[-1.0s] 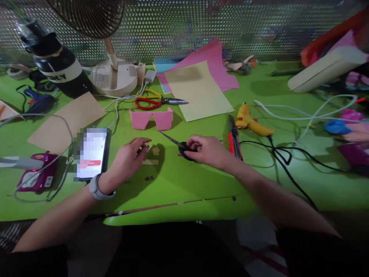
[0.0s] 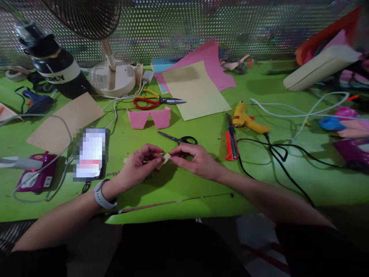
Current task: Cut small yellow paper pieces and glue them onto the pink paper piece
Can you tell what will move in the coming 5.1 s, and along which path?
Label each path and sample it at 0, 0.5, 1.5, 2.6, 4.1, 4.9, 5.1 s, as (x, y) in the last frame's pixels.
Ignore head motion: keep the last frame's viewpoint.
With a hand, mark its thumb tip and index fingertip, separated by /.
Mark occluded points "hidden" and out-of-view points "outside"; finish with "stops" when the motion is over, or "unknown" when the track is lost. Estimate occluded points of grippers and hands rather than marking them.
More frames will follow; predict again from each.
left hand: (163, 161)/(163, 154) (167, 163)/(167, 167) (164, 161)/(166, 163) (166, 162)/(168, 162) (171, 171)/(169, 172) (168, 165)/(165, 168) (164, 156)/(159, 159)
right hand: (170, 160)/(169, 160) (170, 161)/(167, 162) (172, 168)/(162, 159) (171, 166)/(163, 159) (168, 163)/(173, 169) (173, 157)/(176, 163) (184, 150)/(188, 145)

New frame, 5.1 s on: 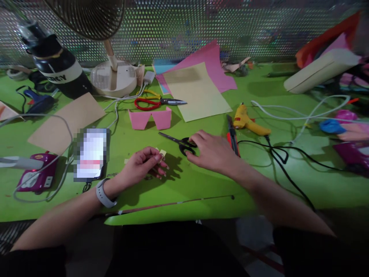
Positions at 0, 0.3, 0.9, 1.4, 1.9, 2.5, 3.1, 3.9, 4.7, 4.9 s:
black scissors: (182, 143) (183, 145) (186, 148) (188, 156) (186, 156) (181, 156) (181, 152) (181, 145) stops
short folded yellow paper strip: (162, 153) (161, 151) (154, 145) (151, 143) (152, 144) (153, 145) (151, 141) (144, 145) (151, 155) (152, 158)
left hand: (165, 157)/(160, 160) (163, 154)/(159, 158) (153, 146)/(153, 149) (150, 144)/(150, 146) (151, 146)/(152, 147) (153, 147)/(154, 150) (153, 142)/(151, 145) (147, 148)/(148, 147) (152, 158)/(161, 156) (151, 161)/(161, 160)
right hand: (185, 151)/(189, 146) (187, 154)/(192, 149) (190, 156)/(190, 153) (201, 156)/(190, 167) (197, 155)/(188, 165) (191, 157)/(184, 168) (186, 153)/(186, 162) (181, 148)/(182, 154) (181, 155)/(187, 153) (182, 154)/(187, 152)

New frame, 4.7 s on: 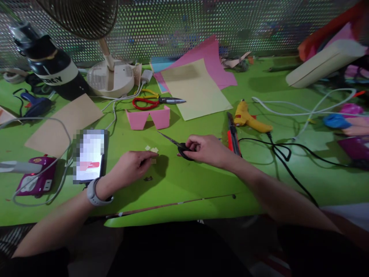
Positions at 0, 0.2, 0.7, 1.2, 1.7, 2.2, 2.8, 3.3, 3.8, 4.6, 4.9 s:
short folded yellow paper strip: (150, 156) (152, 159) (156, 165) (169, 178) (172, 193) (172, 192) (172, 177) (165, 159) stops
left hand: (151, 159)/(160, 157) (151, 161)/(160, 160) (150, 167)/(160, 159) (166, 177)/(173, 169) (172, 195)/(180, 191) (171, 192)/(180, 188) (169, 178)/(175, 171) (167, 164)/(163, 157) (166, 164)/(164, 164) (166, 165)/(168, 166) (166, 165)/(168, 166)
right hand: (180, 154)/(187, 152) (182, 154)/(187, 152) (185, 150)/(189, 147) (185, 152)/(190, 148) (171, 167)/(163, 156) (166, 169)/(159, 156) (169, 163)/(163, 155) (170, 164)/(162, 162) (170, 165)/(163, 163) (170, 167)/(163, 160) (171, 168)/(163, 160)

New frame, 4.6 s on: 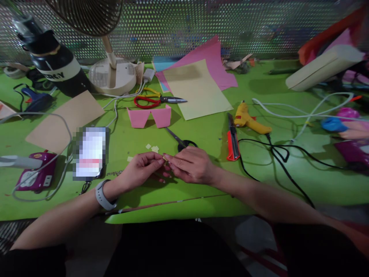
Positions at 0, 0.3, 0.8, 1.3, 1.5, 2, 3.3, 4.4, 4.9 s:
black scissors: (182, 142) (182, 142) (182, 142) (182, 142) (182, 142) (182, 145) (185, 159) (182, 161) (182, 159)
short folded yellow paper strip: (165, 157) (165, 157) (164, 157) (168, 164) (168, 164) (162, 150) (151, 141) (155, 150) (155, 150)
left hand: (166, 162)/(168, 164) (167, 163)/(168, 164) (167, 162)/(167, 164) (169, 172)/(171, 175) (170, 171)/(169, 176) (164, 154)/(161, 157) (153, 147)/(152, 147) (157, 155)/(157, 154) (157, 153)/(155, 157)
right hand: (170, 165)/(164, 158) (171, 166)/(164, 158) (172, 165)/(163, 159) (169, 168)/(173, 170) (170, 169)/(174, 173) (184, 153)/(190, 148) (202, 165)/(189, 172) (196, 165)/(186, 171) (195, 163)/(185, 171)

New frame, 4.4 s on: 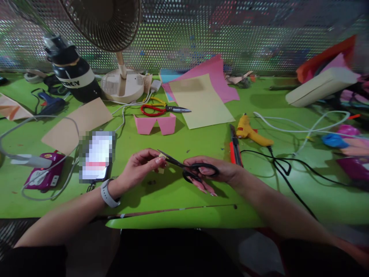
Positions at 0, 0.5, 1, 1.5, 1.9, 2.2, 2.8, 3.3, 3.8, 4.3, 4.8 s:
black scissors: (188, 168) (188, 166) (187, 165) (194, 149) (191, 148) (192, 148) (204, 145) (218, 142) (217, 145) stops
short folded yellow paper strip: (162, 155) (161, 156) (160, 155) (161, 154) hidden hidden hidden (187, 178) (196, 175) stops
left hand: (164, 161)/(163, 160) (165, 159)/(162, 162) (162, 158)/(162, 160) (161, 154)/(158, 158) (151, 156)/(154, 158) (151, 156)/(156, 157) (159, 156)/(158, 157) (188, 180)/(185, 182) (164, 147)/(167, 143) (143, 125)/(139, 123) (142, 125)/(138, 128)
right hand: (201, 172)/(190, 178) (200, 170)/(190, 178) (199, 167)/(189, 177) (198, 153)/(192, 160) (186, 155)/(189, 154) (186, 156)/(189, 154) (199, 152)/(206, 149) (218, 143)/(218, 143) (207, 138)/(207, 139) (182, 139)/(182, 140) (198, 140)/(197, 142)

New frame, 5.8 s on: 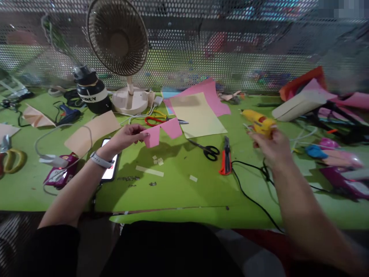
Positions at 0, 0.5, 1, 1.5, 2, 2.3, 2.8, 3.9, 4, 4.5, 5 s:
yellow hot glue gun: (259, 123) (215, 128) (184, 146) (183, 148) (183, 147) (181, 150) (186, 144) (181, 145) (181, 151) (186, 155) (186, 155)
pink paper sunglasses: (162, 132) (164, 127) (163, 139) (164, 137) (149, 126) stops
left hand: (150, 136)/(149, 134) (150, 140)/(150, 137) (153, 153)/(151, 142) (151, 148)/(151, 136) (147, 136)/(147, 144) (156, 145)/(157, 152) (169, 182)/(171, 185) (143, 128)/(170, 150) (144, 128)/(170, 152) (180, 159)/(180, 190) (142, 133)/(137, 145)
right hand: (247, 133)/(248, 128) (202, 147)/(200, 140) (175, 163)/(177, 160) (174, 162)/(176, 163) (172, 161)/(175, 159) (171, 163)/(172, 162) (174, 154)/(177, 150) (183, 155)/(183, 147) (185, 158)/(183, 149) (175, 170)/(171, 171) (242, 141)/(239, 135)

